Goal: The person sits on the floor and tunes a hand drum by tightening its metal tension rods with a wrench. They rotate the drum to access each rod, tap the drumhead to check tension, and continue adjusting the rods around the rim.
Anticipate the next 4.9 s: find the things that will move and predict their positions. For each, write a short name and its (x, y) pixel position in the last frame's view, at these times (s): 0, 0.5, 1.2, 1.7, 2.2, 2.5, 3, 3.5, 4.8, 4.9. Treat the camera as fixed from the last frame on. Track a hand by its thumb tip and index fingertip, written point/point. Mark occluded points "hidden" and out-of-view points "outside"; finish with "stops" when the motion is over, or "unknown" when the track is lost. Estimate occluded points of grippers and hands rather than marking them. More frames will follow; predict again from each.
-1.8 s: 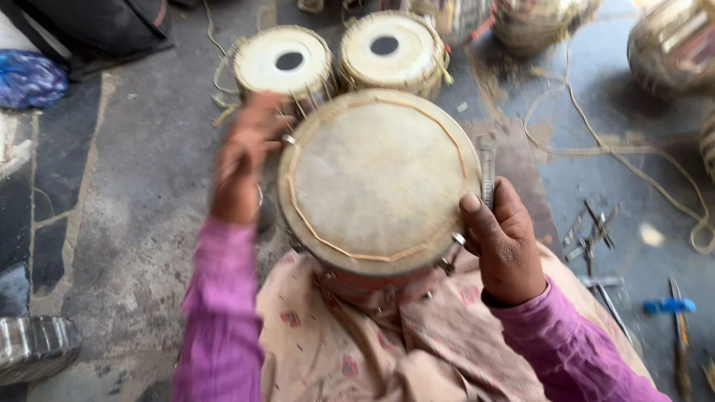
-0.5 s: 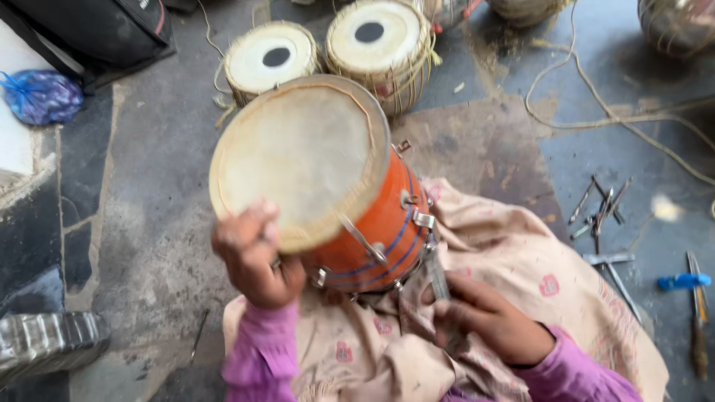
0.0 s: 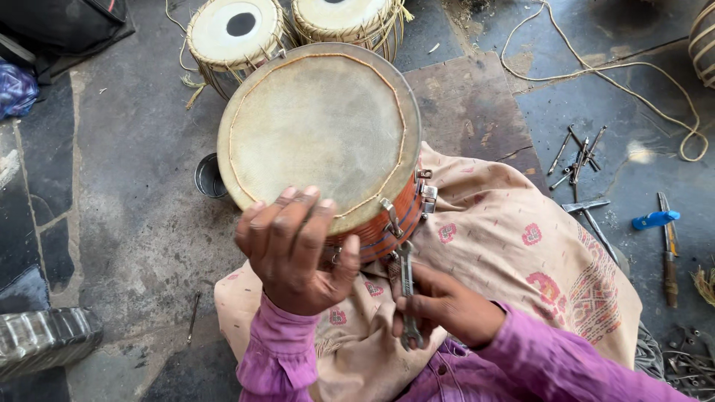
steel wrench: (408, 296) (430, 284) (455, 269) (387, 255) (448, 222) (385, 270) (425, 228) (393, 254) (445, 234) (448, 243)
left hand: (349, 235)/(325, 206) (408, 210)/(359, 211) (399, 211)/(369, 202) (396, 216)/(372, 204) (397, 211)/(373, 203) (397, 212)/(373, 202) (397, 211)/(372, 208) (398, 213)/(368, 209) (406, 213)/(376, 221) (406, 208)/(376, 217)
right hand: (404, 298)/(396, 292) (387, 277)/(370, 278) (466, 289)/(449, 253) (375, 274)/(363, 255) (459, 241)/(453, 244) (384, 288)/(374, 283) (452, 218)/(452, 226) (382, 284)/(371, 273) (467, 237)/(468, 247) (466, 262)/(452, 269)

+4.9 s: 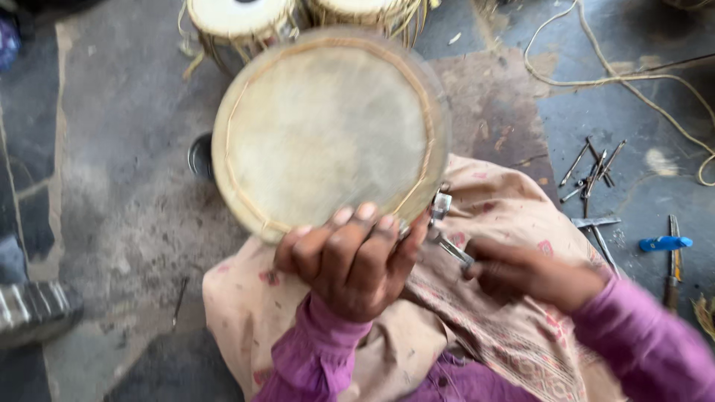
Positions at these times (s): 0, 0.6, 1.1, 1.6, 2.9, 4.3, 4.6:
steel wrench: (456, 252) (443, 267) (405, 296) (447, 246) (499, 247) (481, 151) (481, 151)
left hand: (424, 221)/(392, 230) (425, 232)/(396, 236) (422, 220)/(391, 231) (431, 225)/(398, 232) (346, 274)/(252, 195) unknown
right hand: (474, 275)/(457, 280) (450, 282)/(431, 274) (404, 312)/(396, 308) (465, 244)/(468, 257) (509, 255)/(499, 261) (582, 184)/(587, 191) (599, 187)/(593, 188)

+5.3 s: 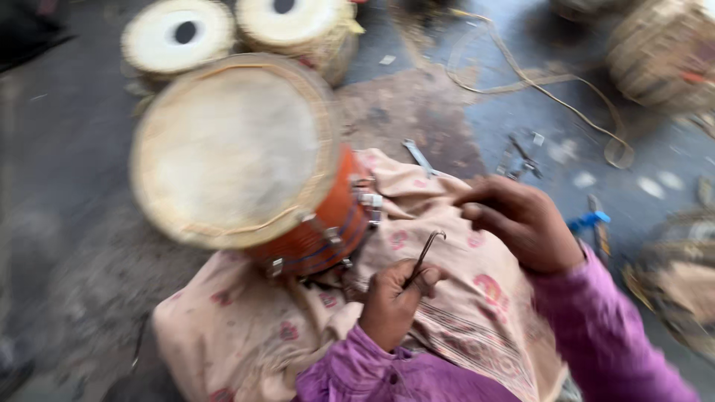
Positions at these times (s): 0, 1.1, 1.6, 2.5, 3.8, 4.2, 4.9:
hooked metal tension rod: (423, 259) (372, 275) (383, 283) (354, 282) (386, 297) (379, 290) (380, 296)
left hand: (436, 274)/(441, 276) (388, 280)/(390, 284) (393, 286)/(390, 286) (370, 281)/(370, 281) (394, 299)/(388, 298) stops
right hand: (470, 217)/(461, 209) (389, 311)/(390, 288) (390, 308)/(395, 287) (396, 314)/(387, 289) (388, 320)/(382, 301) (390, 320)/(392, 304) (389, 329)/(386, 310)

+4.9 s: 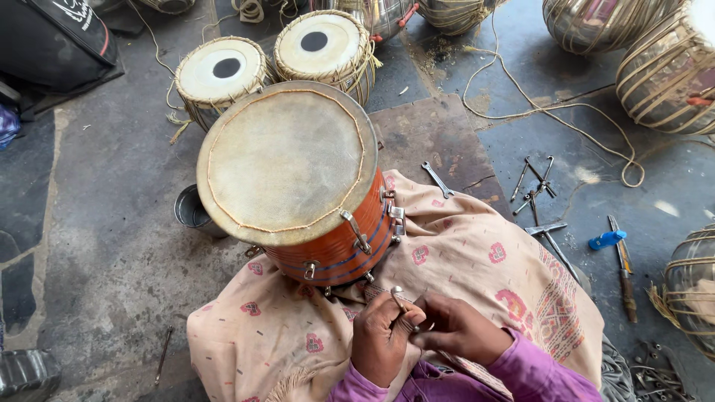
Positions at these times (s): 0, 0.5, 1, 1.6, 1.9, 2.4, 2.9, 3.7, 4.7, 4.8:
hooked metal tension rod: (406, 309) (407, 312) (407, 311) (405, 300) (389, 288) (426, 262) (506, 175) (520, 162) (535, 157) (543, 160)
small metal hammer: (556, 248) (556, 248) (556, 248) (556, 248) (556, 248) (557, 245) (557, 243) (573, 150) (569, 252) (563, 266)
left hand: (423, 314)/(418, 314) (423, 313)/(417, 313) (422, 314)/(415, 313) (420, 302)/(413, 304) (411, 294)/(407, 297) (434, 278)/(438, 270) (489, 190)/(496, 186) (506, 156)/(506, 159) (522, 164)/(524, 169) (531, 172)/(533, 177)
right hand: (414, 345)/(412, 326) (414, 341)/(418, 325) (412, 341)/(414, 327) (412, 335)/(408, 320) (442, 273)/(440, 267) (472, 195)/(469, 186) (549, 258)/(560, 253) (570, 167)/(571, 161) (569, 258)/(560, 249) (563, 268)/(558, 260)

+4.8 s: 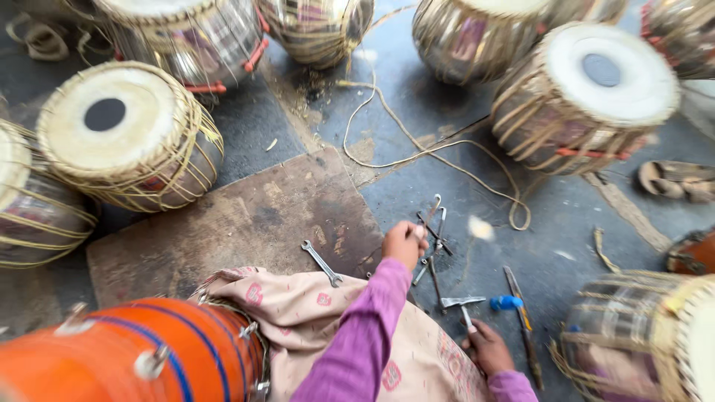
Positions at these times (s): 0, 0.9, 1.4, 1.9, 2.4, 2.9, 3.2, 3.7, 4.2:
orange hand drum: (134, 355) (139, 321) (128, 317) (127, 320) (97, 345) (47, 387) outside (36, 364) (29, 358)
hooked metal tension rod: (430, 212) (194, 334) outside outside outside outside hidden hidden hidden
left hand: (421, 226)/(423, 231) outside outside outside outside outside outside/(187, 319) outside/(278, 269) outside/(261, 334)
right hand: (468, 321)/(462, 310) (230, 268)/(224, 253) (238, 377)/(228, 361) outside/(195, 392) outside/(193, 401) outside (201, 401)/(186, 400) (223, 400)/(203, 395) outside/(201, 401)

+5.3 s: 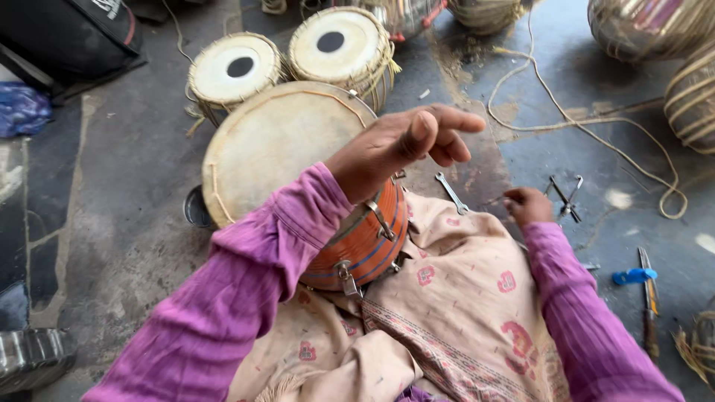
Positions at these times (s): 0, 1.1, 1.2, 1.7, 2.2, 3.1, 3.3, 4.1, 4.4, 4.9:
left hand: (432, 129)/(477, 128) (476, 202)/(425, 178) (476, 203)/(422, 180) (478, 203)/(424, 180) (476, 202)/(421, 180) (477, 201)/(428, 177) (480, 210)/(433, 180) (481, 212)/(432, 186) (480, 211)/(428, 184) (477, 212)/(425, 184)
right hand: (491, 195)/(491, 186) (401, 239)/(411, 216) (401, 240)/(412, 214) (396, 241)/(409, 219) (408, 234)/(411, 223) (451, 196)/(461, 183) (444, 201)/(458, 187) (407, 239)/(407, 227) (402, 241)/(412, 232) (398, 240)/(410, 227)

